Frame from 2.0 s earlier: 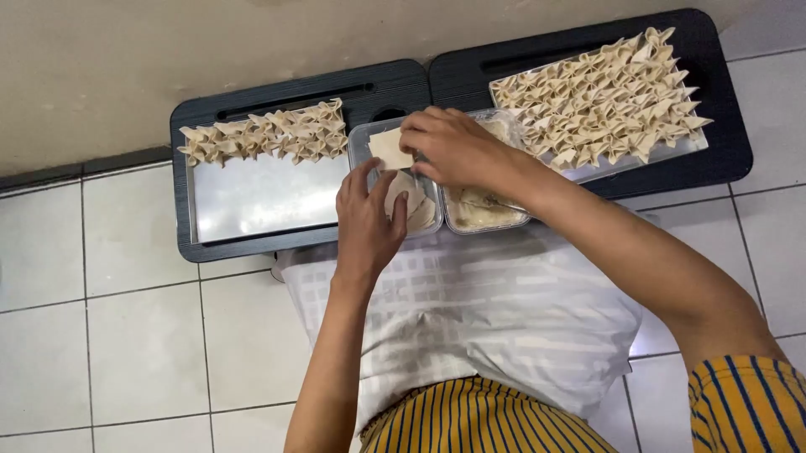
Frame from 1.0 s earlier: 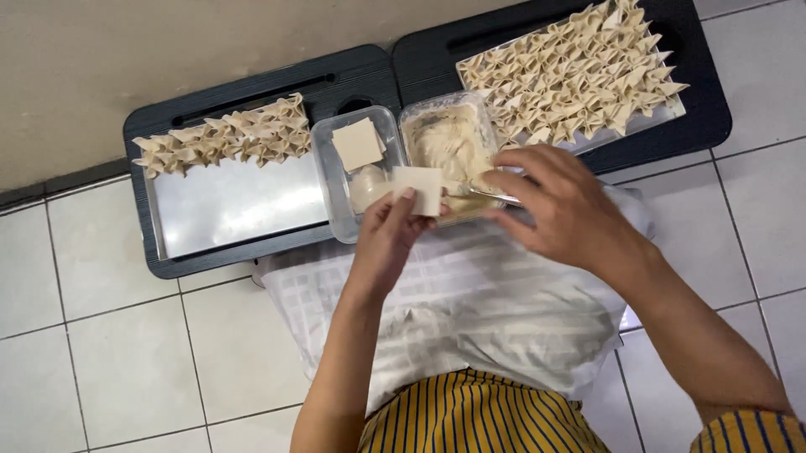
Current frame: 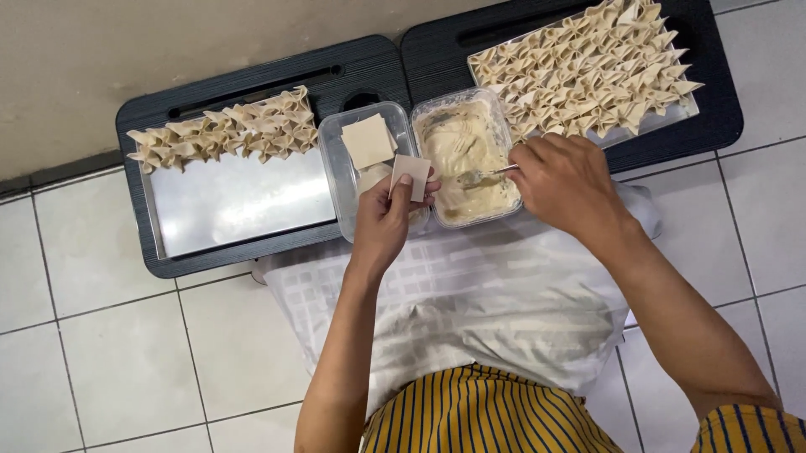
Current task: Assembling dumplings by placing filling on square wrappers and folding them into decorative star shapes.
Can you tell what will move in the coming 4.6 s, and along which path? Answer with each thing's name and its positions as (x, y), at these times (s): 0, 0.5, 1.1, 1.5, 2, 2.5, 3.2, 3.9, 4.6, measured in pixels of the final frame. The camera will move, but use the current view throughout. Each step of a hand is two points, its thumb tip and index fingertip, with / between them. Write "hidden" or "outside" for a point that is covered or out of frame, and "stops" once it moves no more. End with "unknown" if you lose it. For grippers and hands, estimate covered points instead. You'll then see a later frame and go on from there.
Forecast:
square dumpling wrapper: (411, 177) (408, 178) (406, 178) (406, 178) (401, 180) (405, 180) (424, 180) (436, 194) (444, 184)
metal fork: (506, 170) (508, 170) (507, 175) (512, 176) (514, 175) (529, 163) (560, 145) (526, 171) (540, 183)
left hand: (408, 175)/(429, 173) (404, 173)/(427, 174) (402, 175)/(426, 177) (403, 172)/(426, 174) (399, 173)/(418, 177) (403, 176)/(414, 174) (415, 175)/(398, 209) (420, 190)/(418, 230) (436, 205)/(450, 193)
right hand: (509, 171)/(521, 165) (513, 165)/(528, 167) (513, 173)/(524, 172) (517, 168)/(532, 178) (525, 171)/(531, 180) (546, 163)/(551, 168) (601, 139)/(601, 154) (559, 171)/(562, 179) (577, 172)/(572, 189)

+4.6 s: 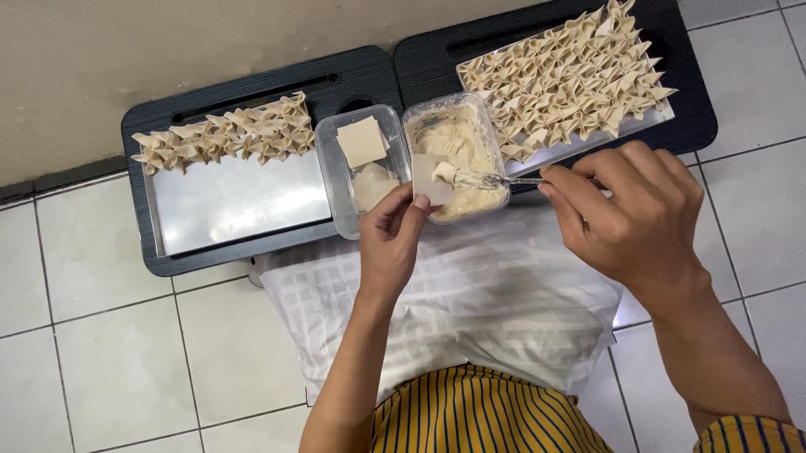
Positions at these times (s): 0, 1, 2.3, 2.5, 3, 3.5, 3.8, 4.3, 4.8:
square dumpling wrapper: (432, 179) (429, 182) (442, 179) (442, 181) (443, 185) (449, 187) (449, 192) (445, 186) (454, 188)
metal fork: (524, 181) (532, 171) (529, 187) (529, 187) (543, 178) (542, 179) (536, 184) (547, 180) (536, 189)
left hand: (424, 198)/(438, 188) (418, 198)/(435, 205) (430, 195)/(446, 218) (431, 193)/(432, 227) (436, 196)/(459, 191) (440, 198)/(444, 230) (431, 195)/(443, 226) (435, 199)/(459, 217) (437, 194)/(463, 205)
right hand: (553, 163)/(550, 180) (560, 158)/(552, 161) (607, 179)/(553, 192) (610, 182)/(550, 186) (583, 162)/(568, 174) (581, 169)/(570, 186) (577, 180)/(547, 174) (590, 166)/(567, 166) (583, 177)/(552, 188)

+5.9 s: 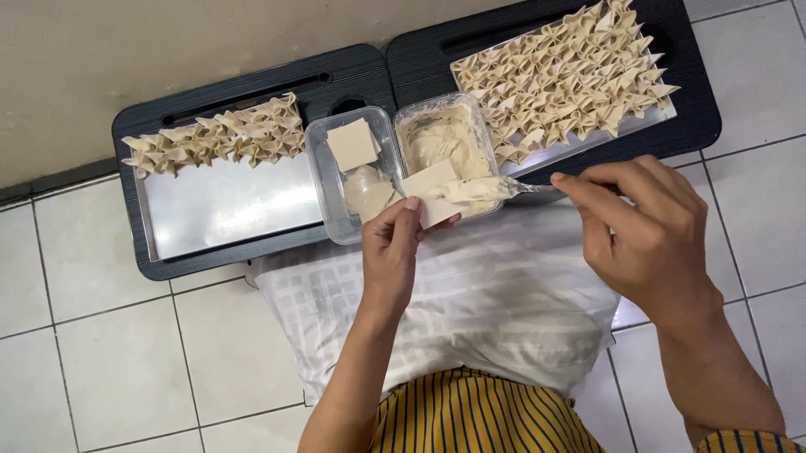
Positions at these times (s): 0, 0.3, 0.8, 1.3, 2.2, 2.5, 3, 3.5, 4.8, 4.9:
metal fork: (536, 187) (536, 189) (532, 199) (543, 182) (539, 193) (537, 193) (527, 200) (536, 186) (532, 197) (529, 197)
left hand: (415, 200)/(437, 227) (417, 209)/(433, 225) (422, 207)/(410, 244) (425, 211)/(429, 237) (415, 205)/(439, 233) (421, 213)/(445, 225) (407, 205)/(412, 246) (421, 210)/(444, 222) (415, 205)/(449, 218) (412, 206)/(445, 214)
right hand: (592, 179)/(557, 177) (603, 178)/(555, 179) (622, 203)/(547, 191) (635, 194)/(558, 179) (636, 200)/(550, 182) (622, 188)/(551, 181) (615, 191)/(542, 196) (630, 199)/(542, 178) (613, 187)/(550, 183) (619, 193)/(546, 185)

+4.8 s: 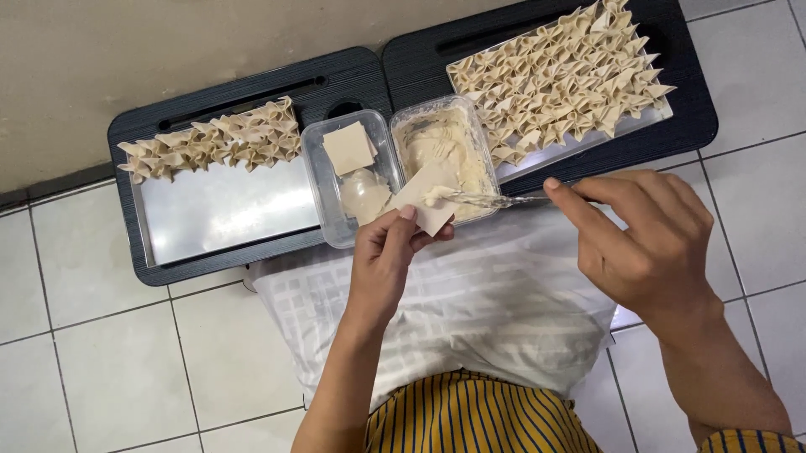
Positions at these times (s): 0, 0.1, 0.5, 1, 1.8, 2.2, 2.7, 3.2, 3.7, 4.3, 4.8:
square dumpling wrapper: (424, 199) (424, 198) (420, 193) (439, 206) (433, 197) (435, 196) (428, 198) (437, 202) (437, 202) (431, 195) (422, 192)
left hand: (411, 209)/(446, 221) (408, 210)/(442, 218) (403, 208)/(437, 208) (430, 217)/(457, 209) (419, 204)/(451, 206) (424, 210)/(454, 208) (409, 205)/(439, 224) (411, 207)/(421, 253) (426, 212)/(438, 246) (420, 213)/(451, 228) (423, 216)/(447, 209)
right hand: (609, 189)/(546, 186) (616, 195)/(542, 188) (609, 185)/(540, 185) (610, 173)/(548, 183) (611, 181)/(549, 190) (608, 177)/(550, 193) (615, 186)/(549, 192) (619, 174)/(552, 182) (618, 182)/(552, 185) (606, 188)/(540, 186) (599, 174)/(555, 189)

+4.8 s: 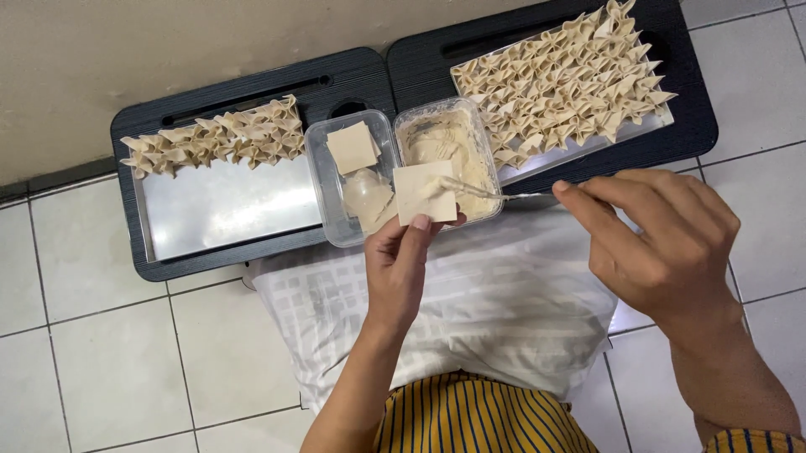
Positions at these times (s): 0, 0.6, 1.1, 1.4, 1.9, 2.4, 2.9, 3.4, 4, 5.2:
square dumpling wrapper: (426, 193) (433, 195) (441, 209) (443, 210) (442, 214) (446, 225) (447, 230) (444, 227) (444, 216) (440, 208)
metal fork: (531, 195) (541, 196) (548, 187) (549, 186) (551, 197) (546, 202) (545, 206) (544, 209) (545, 199) (543, 189)
left hand: (426, 216)/(449, 210) (423, 220)/(457, 211) (432, 220)/(455, 236) (427, 214)/(446, 247) (418, 212)/(456, 245) (414, 210)/(398, 253) (419, 208)/(408, 258) (423, 207)/(411, 254) (417, 205)/(405, 256) (413, 219)/(418, 269)
right hand: (602, 178)/(558, 192) (616, 176)/(560, 190) (621, 169)/(560, 178) (633, 176)/(564, 184) (633, 182)/(565, 184) (619, 180)/(559, 191) (626, 184)/(559, 192) (605, 178)/(561, 200) (634, 191)/(555, 189) (624, 183)/(556, 174)

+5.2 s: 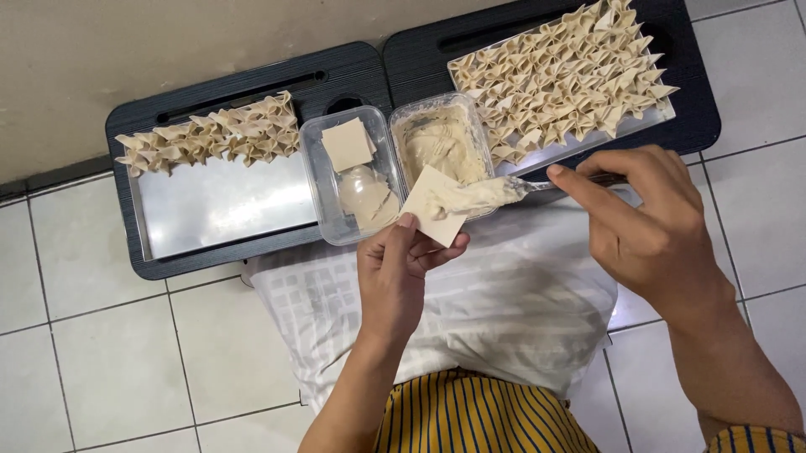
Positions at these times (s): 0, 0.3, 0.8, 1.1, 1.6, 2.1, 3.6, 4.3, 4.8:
metal fork: (540, 186) (536, 185) (543, 176) (545, 172) (551, 169) (543, 173) (563, 181) (577, 184) (550, 193)
left hand: (408, 217)/(413, 267) (407, 258)/(440, 188) (423, 203)/(452, 230) (418, 203)/(447, 223) (422, 201)/(432, 241) (422, 202)/(419, 241) (409, 209)/(397, 241) (410, 208)/(404, 230) (417, 209)/(404, 245)
right hand: (623, 179)/(554, 172) (617, 174)/(549, 172) (605, 167)/(557, 160) (598, 166)/(558, 155) (618, 160)/(566, 153) (616, 159)/(552, 158) (641, 166)/(573, 168) (642, 153)/(594, 164) (632, 165)/(560, 169)

